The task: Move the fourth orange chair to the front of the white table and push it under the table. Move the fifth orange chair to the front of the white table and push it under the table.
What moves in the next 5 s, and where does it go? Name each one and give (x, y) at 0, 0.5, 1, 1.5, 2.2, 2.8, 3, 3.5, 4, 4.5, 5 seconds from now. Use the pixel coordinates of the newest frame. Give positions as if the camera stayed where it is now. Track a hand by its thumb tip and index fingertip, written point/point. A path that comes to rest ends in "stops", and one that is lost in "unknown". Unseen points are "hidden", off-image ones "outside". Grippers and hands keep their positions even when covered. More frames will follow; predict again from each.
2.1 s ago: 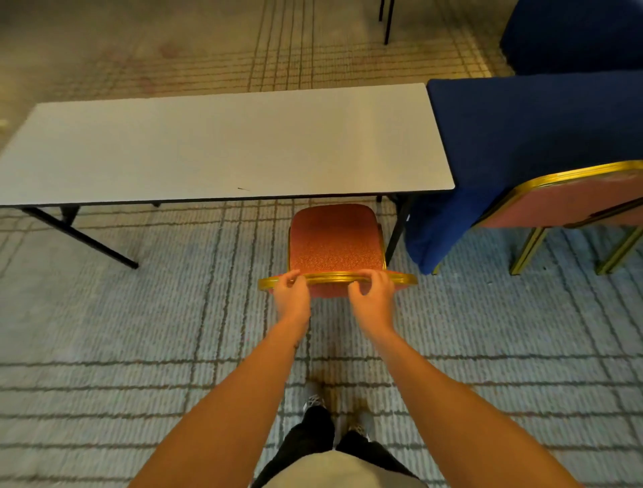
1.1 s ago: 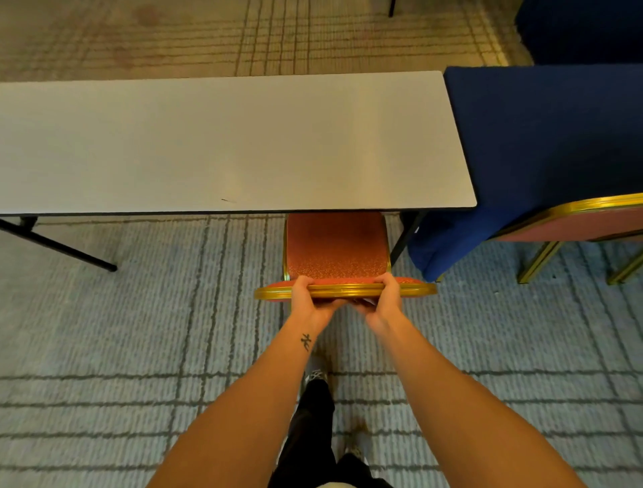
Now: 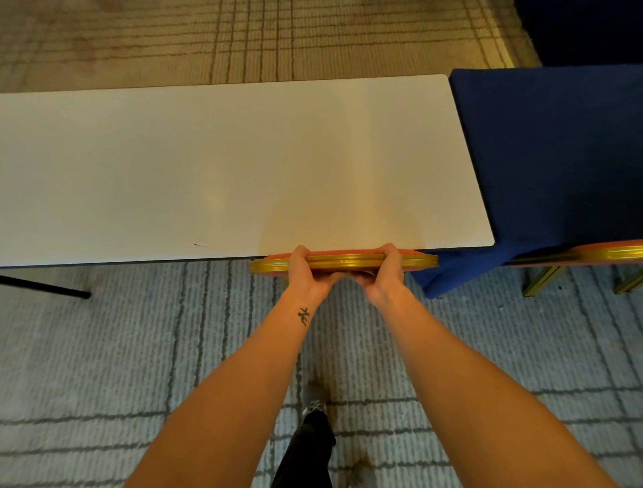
left hand: (317, 249)/(323, 249) (304, 242)/(321, 261) (269, 292)/(282, 297) outside unknown
right hand: (371, 249)/(369, 252) (382, 242)/(374, 255) (352, 268)/(343, 283) (205, 424)/(209, 420) unknown

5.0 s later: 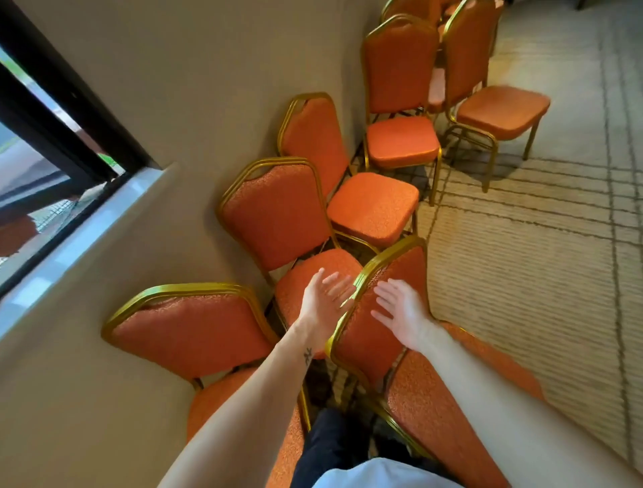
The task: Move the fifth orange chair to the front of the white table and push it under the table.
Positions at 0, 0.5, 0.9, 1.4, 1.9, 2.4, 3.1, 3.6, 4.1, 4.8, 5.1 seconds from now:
orange chair with gold frame: (407, 347) (407, 347) (419, 364) (471, 394) (533, 447) (551, 463) (544, 461) (553, 485) outside outside outside
left hand: (325, 271)/(341, 276) (347, 249)/(359, 256) (385, 250)/(392, 256) (504, 297)/(523, 299) outside outside outside outside outside outside outside
right hand: (388, 282)/(377, 284) (384, 266)/(372, 270) (407, 276)/(393, 278) (539, 329)/(502, 331) outside outside outside outside outside outside unknown

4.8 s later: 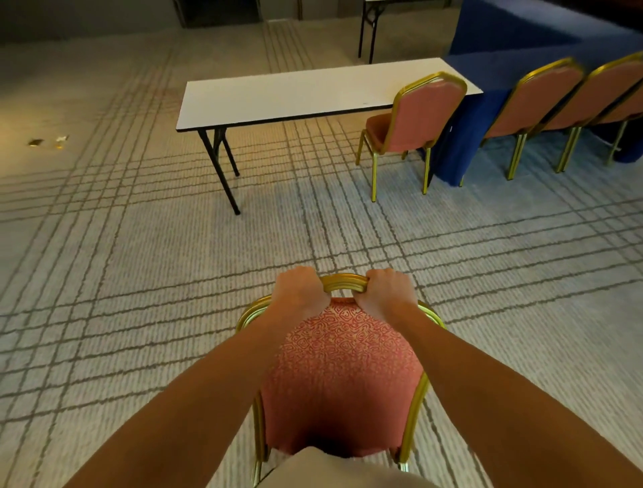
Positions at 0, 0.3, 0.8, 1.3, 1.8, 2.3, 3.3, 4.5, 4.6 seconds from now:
orange chair with gold frame: (342, 377) (343, 316) (338, 216) (339, 157) (339, 118) (333, 94) (339, 68) (342, 83) (343, 86)
left hand: (324, 288)/(309, 286) (328, 247)/(314, 250) (325, 171)/(315, 177) (327, 119)/(318, 122) (328, 92)/(320, 96) (326, 72)/(319, 76) (329, 50)/(325, 53) (340, 70)/(332, 75) (343, 75)/(335, 81)
right hand: (352, 285)/(368, 286) (354, 243)/(368, 244) (345, 165)/(358, 166) (343, 116)/(354, 118) (340, 88)/(349, 88) (336, 68)/(345, 70) (340, 45)/(346, 49) (341, 68)/(347, 72) (342, 74)/(348, 78)

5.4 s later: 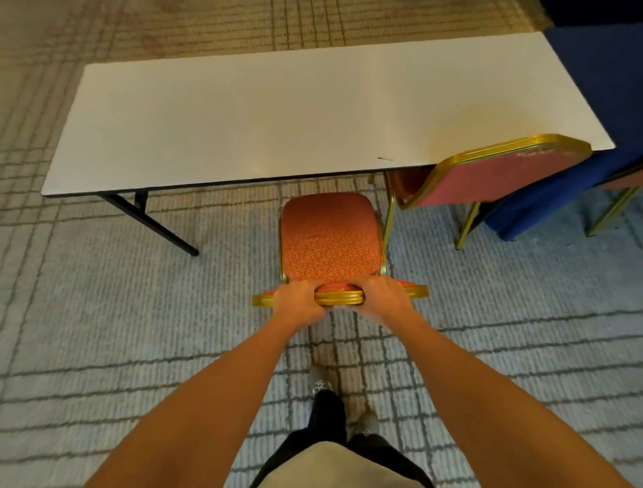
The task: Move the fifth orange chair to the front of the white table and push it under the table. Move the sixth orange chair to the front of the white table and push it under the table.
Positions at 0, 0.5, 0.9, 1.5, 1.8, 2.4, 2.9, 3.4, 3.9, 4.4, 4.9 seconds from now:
orange chair with gold frame: (335, 270) (339, 278) (339, 278) (335, 246) (334, 221) (339, 186) (341, 180) (348, 180) (348, 180) (348, 180) hidden
left hand: (336, 305)/(328, 288) (314, 306)/(312, 293) (312, 291)/(320, 301) (317, 256)/(317, 257) (312, 221)/(315, 223) (320, 167)/(322, 168) (324, 157)/(327, 160) (305, 148)/(326, 168) (276, 200)/(298, 199) outside/(177, 426) outside
right hand: (339, 301)/(346, 286) (358, 298)/(366, 285) (375, 287)/(356, 300) (364, 252)/(361, 256) (357, 218)/(355, 222) (361, 164)/(358, 167) (363, 156)/(361, 161) (361, 151)/(348, 167) (340, 173)/(327, 187) (210, 355)/(200, 370) outside

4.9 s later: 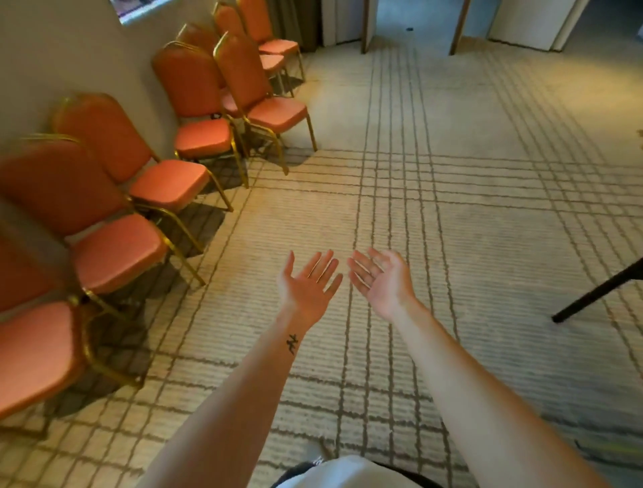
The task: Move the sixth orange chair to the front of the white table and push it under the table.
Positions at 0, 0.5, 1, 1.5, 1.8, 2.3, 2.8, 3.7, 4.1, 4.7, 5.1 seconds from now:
orange chair with gold frame: (25, 322) (25, 322) (25, 322) (25, 322) (25, 322) (25, 322) (25, 322) (25, 322) (25, 322) outside outside
left hand: (296, 251)/(324, 255) (141, 264)/(179, 259) (57, 249)/(94, 243) outside outside outside outside outside outside outside outside
right hand: (380, 252)/(364, 252) (222, 234)/(211, 240) (129, 206)/(122, 217) (28, 221)/(24, 233) outside outside outside outside outside outside outside

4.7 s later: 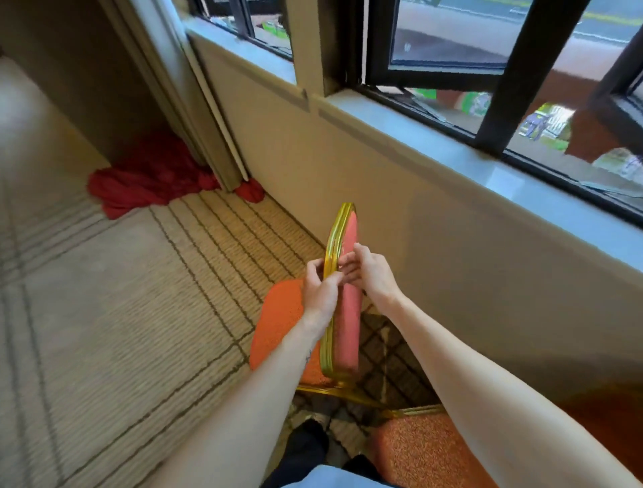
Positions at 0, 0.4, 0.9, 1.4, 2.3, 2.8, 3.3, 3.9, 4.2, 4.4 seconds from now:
orange chair with gold frame: (327, 312) (303, 302) (287, 306) (285, 298) (215, 329) (133, 390) (97, 460) (69, 471) (60, 470) (56, 467)
left hand: (343, 269)/(335, 264) (271, 266)/(265, 265) (217, 255)/(209, 269) (202, 245)/(189, 253) (68, 317)/(64, 324) outside outside outside outside outside
right hand: (355, 248)/(340, 267) (277, 246)/(265, 251) (228, 239)/(217, 210) (215, 223)/(207, 219) (81, 283)/(86, 276) outside outside outside outside outside

